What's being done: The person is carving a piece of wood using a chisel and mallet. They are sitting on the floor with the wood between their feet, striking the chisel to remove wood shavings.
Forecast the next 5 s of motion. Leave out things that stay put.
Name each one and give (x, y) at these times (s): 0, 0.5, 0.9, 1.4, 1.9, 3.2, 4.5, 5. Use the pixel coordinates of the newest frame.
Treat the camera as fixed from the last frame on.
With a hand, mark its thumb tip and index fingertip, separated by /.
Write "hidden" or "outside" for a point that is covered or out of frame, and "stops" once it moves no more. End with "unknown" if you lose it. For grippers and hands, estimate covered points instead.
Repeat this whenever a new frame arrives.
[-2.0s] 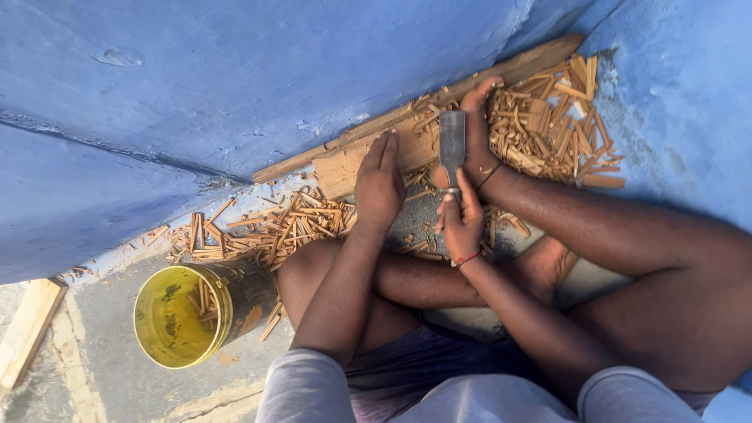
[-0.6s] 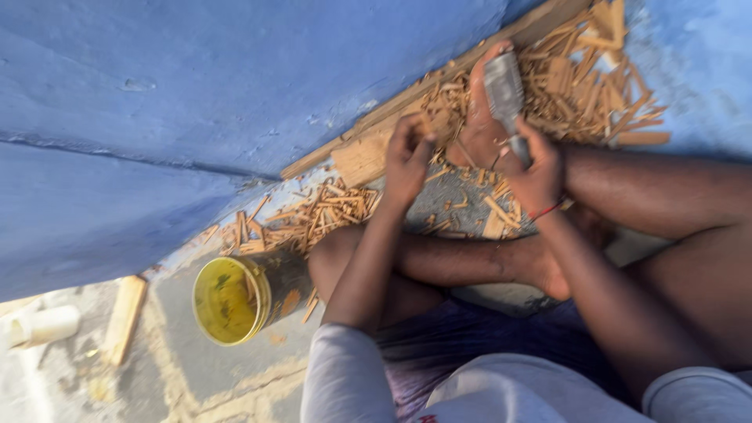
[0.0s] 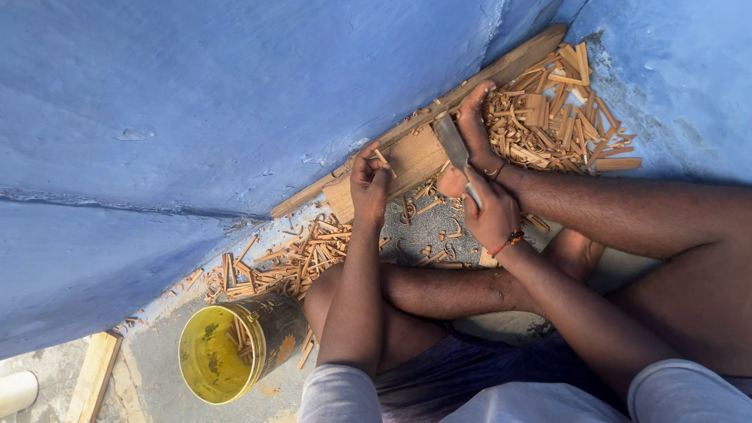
wide steel chisel: (461, 163) (452, 166) (430, 198) (427, 194) (439, 179) stops
small thin wooden stick: (385, 163) (396, 161) (397, 163) (405, 166) (405, 166) (392, 158) (399, 157) (400, 155)
left hand: (386, 168)/(377, 144) (396, 165)/(391, 141) (391, 162)/(395, 147) (399, 165)/(394, 144) (397, 164)/(394, 149) (393, 167)/(392, 164) (391, 154)/(397, 151) (400, 157)/(404, 150)
right hand: (462, 196)/(464, 166) (454, 199)/(457, 168) (437, 214)/(435, 184) (435, 219)/(435, 192) (445, 212)/(447, 187) (443, 212)/(445, 185) (446, 211)/(452, 185) (444, 212)/(451, 186)

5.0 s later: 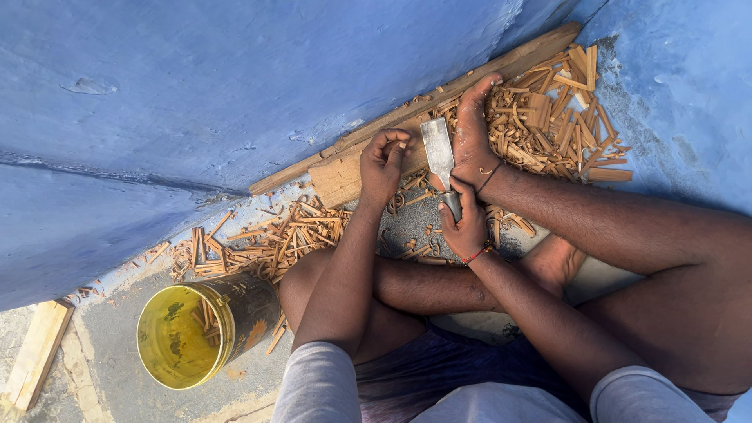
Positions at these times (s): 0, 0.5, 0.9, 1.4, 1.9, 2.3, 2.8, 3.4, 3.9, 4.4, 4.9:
wide steel chisel: (443, 170) (443, 171) (443, 171) (443, 172) (444, 172) (443, 171) (442, 171) (442, 170) (443, 173) (444, 178) (431, 206)
left hand: (401, 143)/(407, 137) (402, 144)/(398, 126) (408, 158)/(406, 155) (402, 155)/(403, 144) (403, 147)/(410, 134) (404, 146)/(398, 129) (392, 138)/(400, 130) (390, 143)/(389, 129) (410, 171)/(400, 157) (405, 160)/(399, 148) (449, 198)/(444, 199)
right hand: (441, 205)/(451, 179) (441, 205)/(452, 180) (441, 205)/(451, 179) (441, 206)/(452, 179) (440, 205)/(451, 180) (440, 206)/(451, 180) (440, 205)/(451, 179) (440, 205)/(451, 179) (441, 206)/(452, 181) (442, 210)/(449, 185) (432, 240)/(434, 220)

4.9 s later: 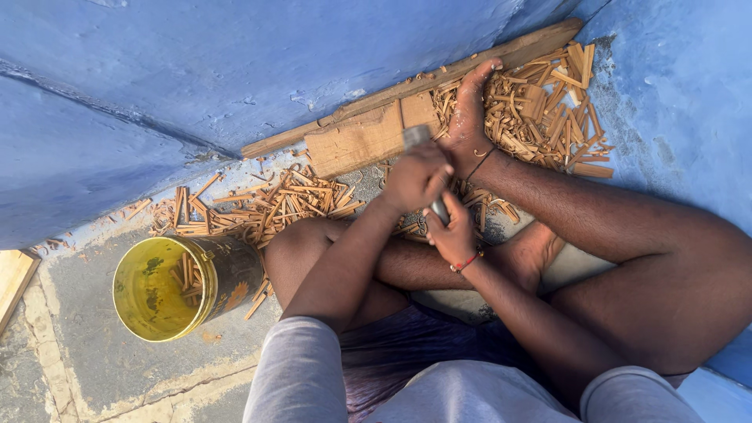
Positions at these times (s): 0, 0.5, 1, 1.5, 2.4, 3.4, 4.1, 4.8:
wide steel chisel: (428, 176) (418, 174) (415, 148) (425, 149) (437, 147) (417, 166) (425, 138) (432, 151)
small thin wooden stick: (401, 114) (401, 114) hidden hidden (401, 109) (400, 106) (401, 94) (397, 107)
left hand: (447, 168)/(441, 170) (446, 155)/(434, 167) (443, 118)/(439, 128) (414, 126)/(420, 120) (402, 126)/(403, 120) (446, 154)/(435, 162) (415, 113)/(416, 125) (397, 129)/(399, 117)
right hand: (425, 211)/(428, 193) (415, 207)/(419, 205) (412, 175)/(413, 168) (416, 181)/(421, 152) (441, 171)/(442, 146) (419, 201)/(420, 199) (421, 174)/(422, 155) (428, 182)/(436, 154)

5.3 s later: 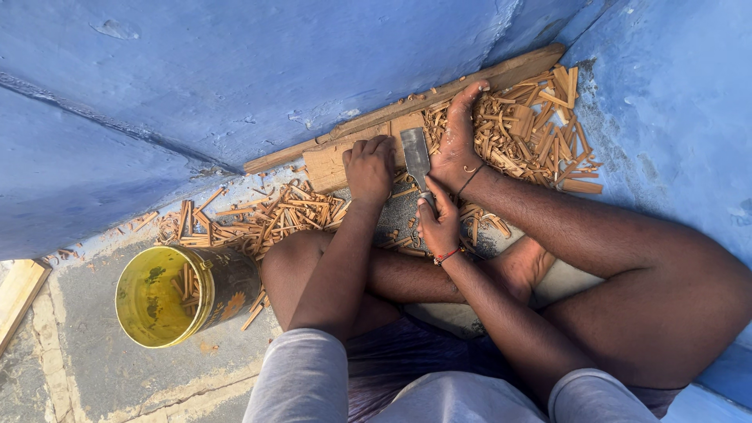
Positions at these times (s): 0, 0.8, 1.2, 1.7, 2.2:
wide steel chisel: (421, 175) (418, 191) (411, 182) (404, 168) (426, 162)
left hand: (391, 151)/(391, 139) (445, 181)/(435, 187) (439, 163)/(426, 177) (431, 146)/(421, 161) (390, 129)/(394, 133)
right hand: (419, 203)/(425, 178) (418, 225)/(419, 215) (413, 217)/(413, 207) (406, 203)/(408, 188) (418, 199)/(430, 170)

